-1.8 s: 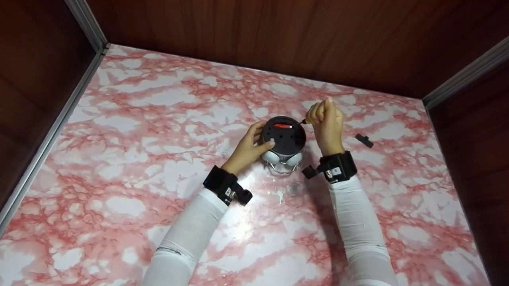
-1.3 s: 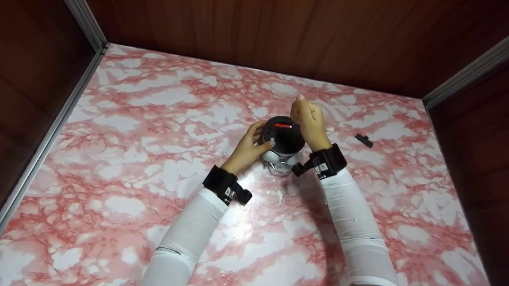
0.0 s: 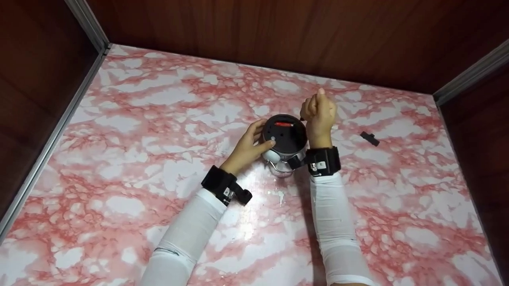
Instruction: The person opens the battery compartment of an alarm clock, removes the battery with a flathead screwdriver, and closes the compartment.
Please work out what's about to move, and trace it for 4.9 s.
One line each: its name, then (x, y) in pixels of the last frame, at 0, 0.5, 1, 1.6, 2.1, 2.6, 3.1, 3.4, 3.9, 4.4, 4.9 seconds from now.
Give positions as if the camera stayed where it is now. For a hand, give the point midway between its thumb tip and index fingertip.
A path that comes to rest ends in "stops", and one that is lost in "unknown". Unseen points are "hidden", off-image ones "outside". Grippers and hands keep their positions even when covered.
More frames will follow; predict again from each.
yellow-handled flathead screwdriver: (307, 117) (312, 117) (316, 116) (317, 115) (317, 114) (315, 115) (318, 114) (320, 114) (322, 114) (328, 112) hidden
right hand: (324, 100) (337, 100) (345, 101) (351, 101) (350, 102) (344, 102) (348, 101) (350, 101) (352, 101) (358, 102) (345, 104)

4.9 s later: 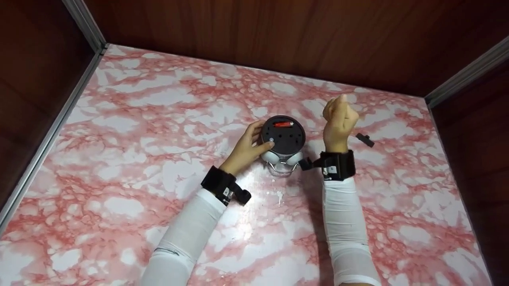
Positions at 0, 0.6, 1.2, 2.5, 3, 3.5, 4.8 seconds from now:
right hand: (343, 106) (342, 112) (332, 113) (338, 118) stops

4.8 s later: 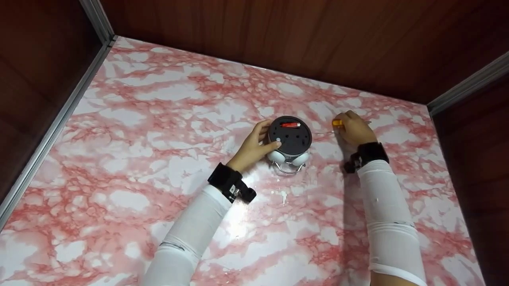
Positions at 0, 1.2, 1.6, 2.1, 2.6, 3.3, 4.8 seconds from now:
red battery: (291, 125) (291, 125) (291, 125) (291, 124) (288, 125) (284, 131) (281, 137)
left hand: (280, 130) (280, 130) (280, 130) (280, 130) (280, 131) (285, 137) (286, 139)
right hand: (341, 122) (328, 123) (309, 140) (306, 143) (308, 140) (308, 140) (304, 141)

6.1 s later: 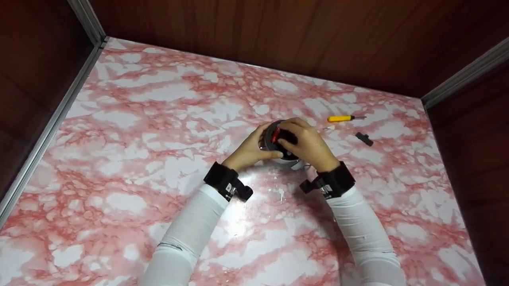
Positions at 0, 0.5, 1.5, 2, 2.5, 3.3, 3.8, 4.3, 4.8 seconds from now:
red battery: (276, 134) (276, 135) (275, 135) (277, 135) (277, 134) (278, 132) (279, 131) (283, 129) (287, 128)
right hand: (283, 131) (279, 132) (278, 134) (280, 132) (281, 132) (282, 127) (280, 128) (280, 128) (290, 123)

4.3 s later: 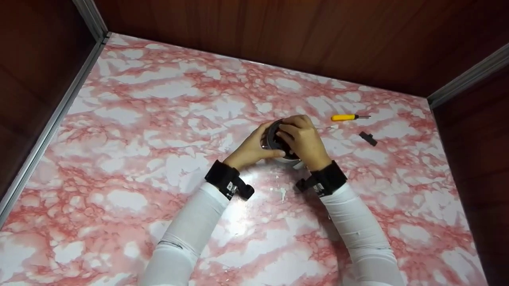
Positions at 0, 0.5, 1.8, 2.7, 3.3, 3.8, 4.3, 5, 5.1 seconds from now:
red battery: (286, 128) (290, 126) (337, 116) (343, 107) (338, 108) (337, 109) stops
right hand: (283, 127) (293, 122) (336, 115) (343, 103) (337, 106) (338, 109) stops

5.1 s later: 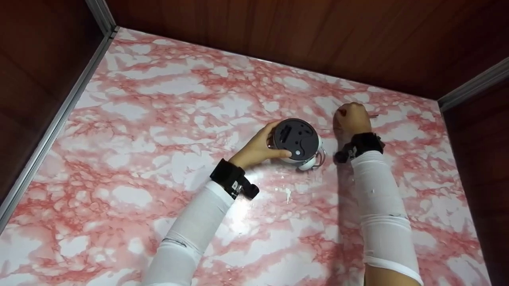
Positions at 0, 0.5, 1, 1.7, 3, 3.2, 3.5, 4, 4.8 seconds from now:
right hand: (342, 110) (338, 110) (330, 122) (319, 138) (310, 160) (308, 161) (307, 162) (327, 146) (373, 133)

